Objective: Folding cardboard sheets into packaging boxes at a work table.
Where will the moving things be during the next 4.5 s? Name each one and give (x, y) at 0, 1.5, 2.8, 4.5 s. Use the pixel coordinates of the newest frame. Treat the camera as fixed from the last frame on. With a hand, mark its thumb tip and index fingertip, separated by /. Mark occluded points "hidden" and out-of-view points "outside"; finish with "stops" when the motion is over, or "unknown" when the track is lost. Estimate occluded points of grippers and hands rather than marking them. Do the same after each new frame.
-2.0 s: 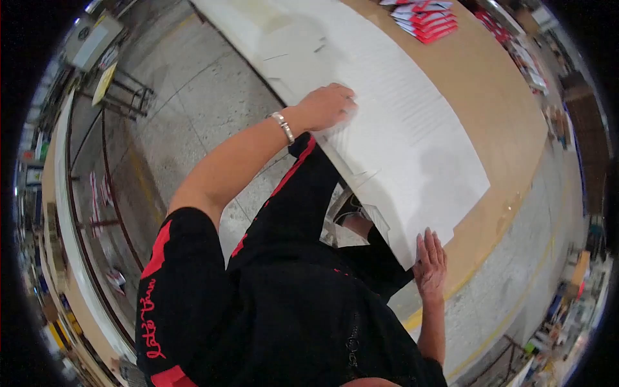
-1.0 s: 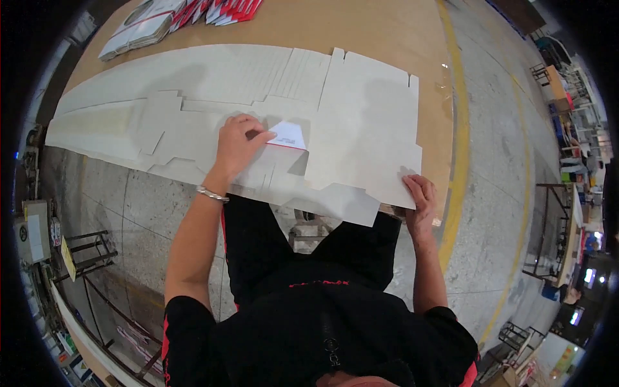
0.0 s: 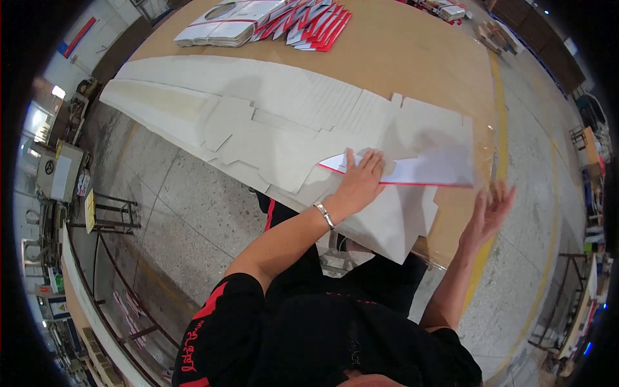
red and white cardboard box blank: (372, 158) (417, 150) (412, 157) (407, 155)
left hand: (383, 187)/(382, 161) (298, 160)/(309, 156) (336, 175)/(345, 140) (274, 139)/(274, 133)
right hand: (472, 190)/(499, 177) (424, 201)/(427, 185) (338, 184)/(352, 154) (342, 186)/(355, 155)

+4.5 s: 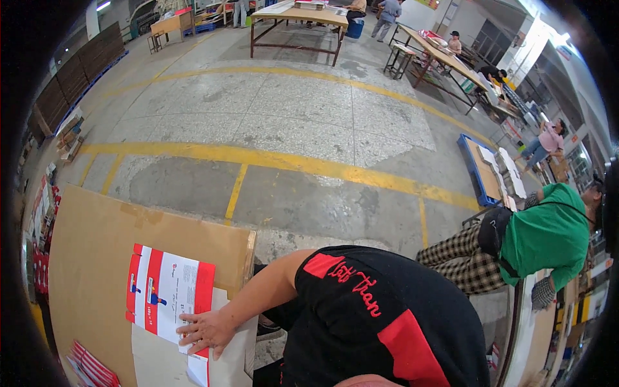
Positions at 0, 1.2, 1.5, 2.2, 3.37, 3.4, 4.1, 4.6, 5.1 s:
left hand: outside outside outside (196, 370)/(173, 366) (214, 356)/(192, 348) (215, 356)/(193, 348) (209, 364)/(183, 361) (176, 350)/(158, 349) (171, 346)/(156, 344)
right hand: (218, 362)/(189, 354) (214, 364)/(185, 358) (214, 365)/(186, 358) (214, 319)/(196, 335) (223, 314)/(205, 329) (223, 314)/(205, 329) (215, 332)/(201, 340) (211, 336)/(201, 342) (206, 361)/(183, 354)

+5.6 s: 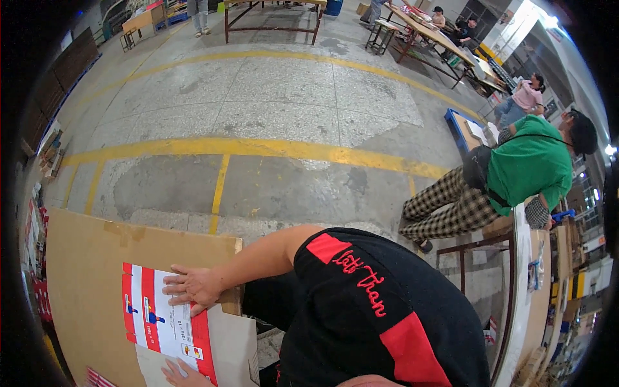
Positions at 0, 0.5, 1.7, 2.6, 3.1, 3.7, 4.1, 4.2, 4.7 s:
red and white cardboard box blank: (166, 317) (165, 312) (163, 315) (169, 314) (169, 324) (167, 322) (120, 363) (113, 370) (140, 368)
left hand: (177, 361)/(165, 363) (177, 357)/(165, 358) (176, 362)/(165, 364) (175, 357)/(170, 354) (182, 369)/(175, 361) (192, 364)/(178, 357) (167, 355)/(159, 359) (169, 356)/(160, 358) outside
right hand: (194, 320)/(171, 304) (196, 345)/(168, 332) (186, 340)/(158, 322) (190, 285)/(180, 263) (183, 278)/(177, 263) (185, 267)/(179, 243) (200, 335)/(181, 321) (193, 333)/(177, 322) (125, 311)/(124, 309)

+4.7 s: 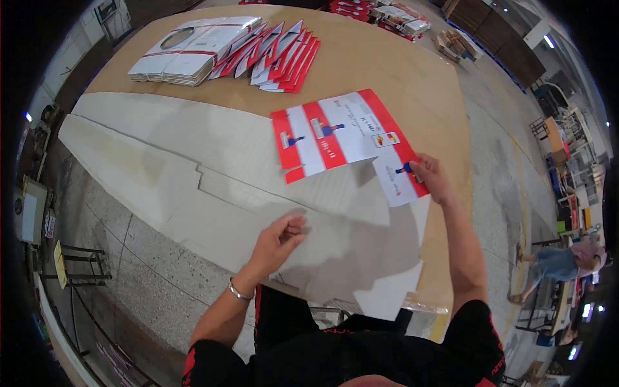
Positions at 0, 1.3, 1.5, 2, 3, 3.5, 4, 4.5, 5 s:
red and white cardboard box blank: (348, 137) (322, 72) stops
red and white cardboard box blank: (324, 247) (350, 218) (359, 220) (399, 238) (390, 222) (399, 230) (418, 242) (377, 202) (410, 234)
left hand: (305, 238)/(304, 220) (275, 214)/(280, 198) (260, 242)/(278, 211) (285, 228)/(299, 215) (347, 231)/(345, 220) (350, 242)/(357, 216) (369, 249)/(384, 229) (360, 255)/(363, 239) (298, 257)/(316, 246)
right hand: (414, 161)/(409, 156) (368, 291)/(356, 278) (384, 285)/(379, 271) (430, 300)/(433, 286) (409, 261)/(431, 252) (432, 257)/(454, 240) (385, 261)/(372, 256) (386, 253)/(381, 232) (440, 274)/(440, 258)

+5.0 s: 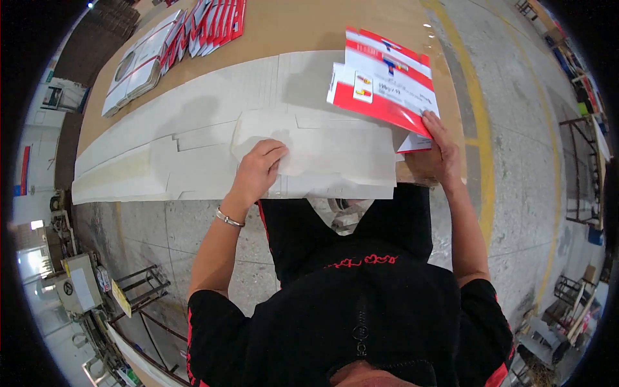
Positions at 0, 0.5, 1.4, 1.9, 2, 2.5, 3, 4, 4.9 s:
red and white cardboard box blank: (372, 102) (379, 126) (356, 121) (348, 122) (351, 120) (378, 107) (402, 111) (398, 109) (372, 96)
left hand: (276, 166)/(286, 149) (305, 144)/(305, 139) (282, 185)/(273, 151) (272, 158)/(269, 137) (276, 148)/(258, 125) (268, 121)/(264, 119) (299, 134)/(307, 105) unknown
right hand: (436, 139)/(424, 119) (441, 149)/(440, 123) unknown

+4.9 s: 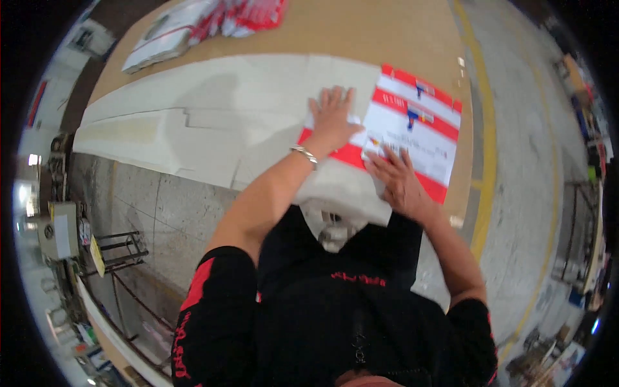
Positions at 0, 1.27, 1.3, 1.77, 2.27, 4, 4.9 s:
red and white cardboard box blank: (401, 131) (384, 80) (396, 73) (296, 38) (283, 13) (300, 15) (300, 15)
red and white cardboard box blank: hidden (282, 125) (282, 125) (282, 125) (282, 125) (355, 166) (392, 169)
left hand: (360, 128)/(349, 90) (377, 149)/(376, 113) (369, 145)/(365, 109) (322, 141)/(308, 102) (329, 150)/(322, 105) (306, 174)/(315, 139) (351, 163)/(354, 141)
right hand: (388, 193)/(369, 161) (460, 150)/(484, 133) (469, 143)/(496, 124) (402, 52)/(402, 38) (313, 9)/(318, 8) (415, 249)/(412, 224) (448, 237)/(462, 220)

